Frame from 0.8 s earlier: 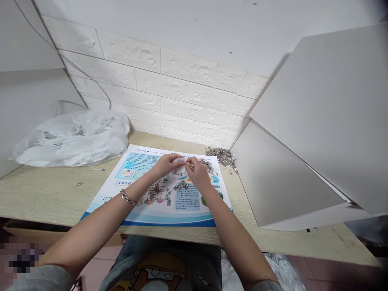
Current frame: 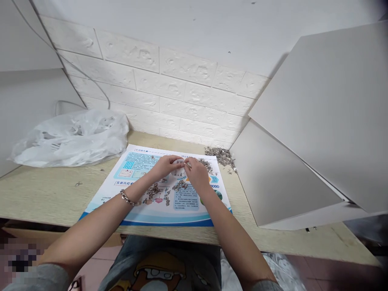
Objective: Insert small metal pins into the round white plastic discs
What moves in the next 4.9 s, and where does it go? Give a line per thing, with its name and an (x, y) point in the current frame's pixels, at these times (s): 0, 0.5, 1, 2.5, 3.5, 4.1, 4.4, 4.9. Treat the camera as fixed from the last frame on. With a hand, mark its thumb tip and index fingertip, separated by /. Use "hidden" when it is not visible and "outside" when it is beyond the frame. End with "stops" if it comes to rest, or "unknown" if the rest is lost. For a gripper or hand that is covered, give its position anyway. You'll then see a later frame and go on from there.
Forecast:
left hand: (184, 165)/(185, 164) (184, 162)/(185, 164) (184, 163)/(186, 163) (189, 175)/(193, 171) (189, 174)/(194, 169) (187, 166)/(191, 158) (183, 161)/(185, 156) (186, 172)/(193, 161)
right hand: (186, 165)/(185, 165) (186, 162)/(186, 162) (186, 163)/(186, 162) (195, 155)/(198, 167) (192, 156)/(195, 167) (208, 152)/(200, 159) (198, 154)/(195, 158) (191, 158)/(193, 166)

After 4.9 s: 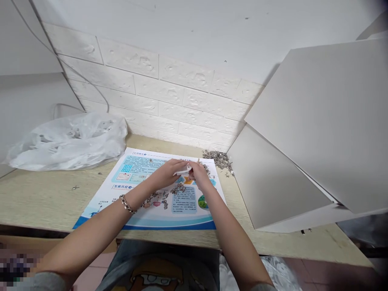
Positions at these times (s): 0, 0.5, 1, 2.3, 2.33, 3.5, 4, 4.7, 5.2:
round white plastic disc: (182, 169) (181, 163) (180, 164) (179, 161) (180, 161) (177, 162) (181, 166) (181, 165) (175, 159)
left hand: (185, 176)/(191, 164) (182, 167)/(187, 160) (182, 167)/(188, 161) (182, 169)/(179, 170) (182, 169)/(179, 170) (179, 165)/(184, 161) (181, 168)/(187, 162) (182, 167)/(186, 157) (178, 162)/(179, 161)
right hand: (189, 161)/(191, 169) (183, 167)/(182, 168) (184, 165)/(186, 170) (175, 176)/(187, 180) (175, 176)/(187, 180) (183, 166)/(183, 166) (182, 166)/(184, 170) (183, 165)/(185, 168) (183, 165)/(179, 175)

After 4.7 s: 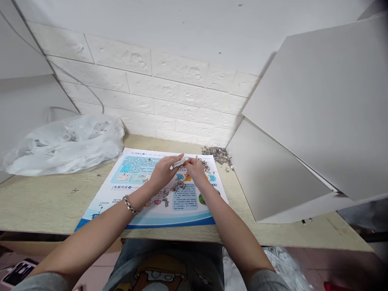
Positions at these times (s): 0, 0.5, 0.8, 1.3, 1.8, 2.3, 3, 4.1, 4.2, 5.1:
round white plastic disc: (179, 162) (173, 157) (172, 161) (174, 165) (175, 166) (176, 164) (177, 164) (175, 157) stops
left hand: (181, 165)/(184, 155) (177, 160)/(178, 159) (177, 161)/(172, 162) (179, 163)/(175, 163) (178, 164)/(178, 162) (180, 163)/(178, 159) (182, 163)/(180, 162) (180, 162)/(176, 153) stops
right hand: (182, 163)/(184, 166) (182, 163)/(179, 172) (182, 163)/(180, 171) (181, 164)/(180, 175) (182, 162)/(182, 174) (182, 163)/(182, 175) (184, 163)/(184, 174) (181, 162)/(178, 172) (181, 162)/(178, 172) (179, 162)/(185, 172)

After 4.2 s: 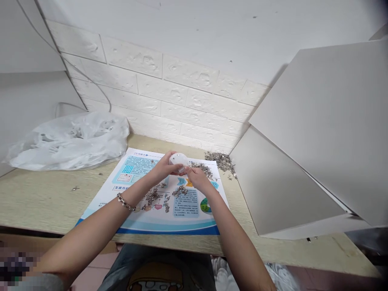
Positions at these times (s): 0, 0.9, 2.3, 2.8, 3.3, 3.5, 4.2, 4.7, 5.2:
round white plastic disc: (179, 161) (177, 159) (190, 160) (185, 166) (176, 176) stops
left hand: (184, 166)/(180, 157) (181, 164)/(180, 157) (166, 187)/(167, 187) (168, 179)/(170, 179) (177, 166)/(177, 168) (177, 166)/(178, 168) (176, 169)/(176, 171) (174, 168)/(173, 170) (150, 159)/(151, 157)
right hand: (184, 167)/(181, 177) (183, 167)/(187, 177) (198, 160)/(199, 168) (193, 162)/(196, 171) (183, 169)/(188, 178) stops

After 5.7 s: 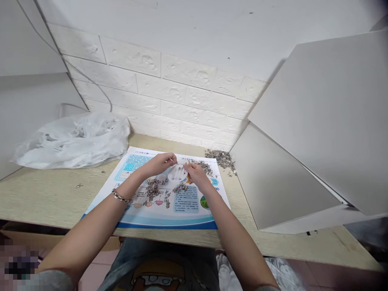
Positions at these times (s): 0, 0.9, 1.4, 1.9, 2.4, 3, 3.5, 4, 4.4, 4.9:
round white plastic disc: (178, 173) (179, 172) (182, 169) (196, 160) (194, 159) (184, 167) (181, 171) stops
left hand: (175, 163)/(175, 165) (176, 162)/(174, 165) (175, 156)/(173, 159) (183, 166)/(179, 170) (186, 169)/(182, 173) (174, 153)/(173, 156) (177, 163)/(179, 165) stops
right hand: (183, 166)/(188, 172) (184, 165)/(189, 171) (187, 163)/(190, 169) (195, 158)/(198, 168) (195, 158)/(195, 164) (191, 160)/(199, 169) (188, 163)/(195, 171) stops

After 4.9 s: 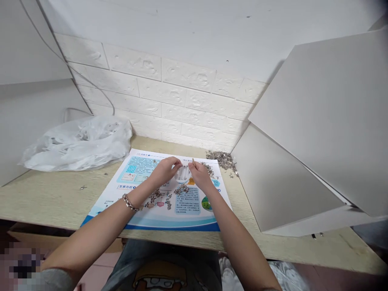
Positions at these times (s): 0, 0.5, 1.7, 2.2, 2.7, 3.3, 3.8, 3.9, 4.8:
thin wooden stick: (193, 161) (196, 160) (200, 163) stops
left hand: (181, 164)/(180, 167) (184, 163)/(182, 165) (191, 177)/(193, 171) (190, 176)/(193, 172) (189, 177)/(193, 172) (189, 176)/(193, 170) stops
right hand: (189, 163)/(194, 171) (190, 162)/(195, 170) (198, 159)/(195, 167) (198, 160)/(195, 168) (198, 159)/(195, 168) (199, 160)/(195, 168) (199, 159)/(195, 168) (198, 159)/(195, 168) (191, 161)/(193, 170)

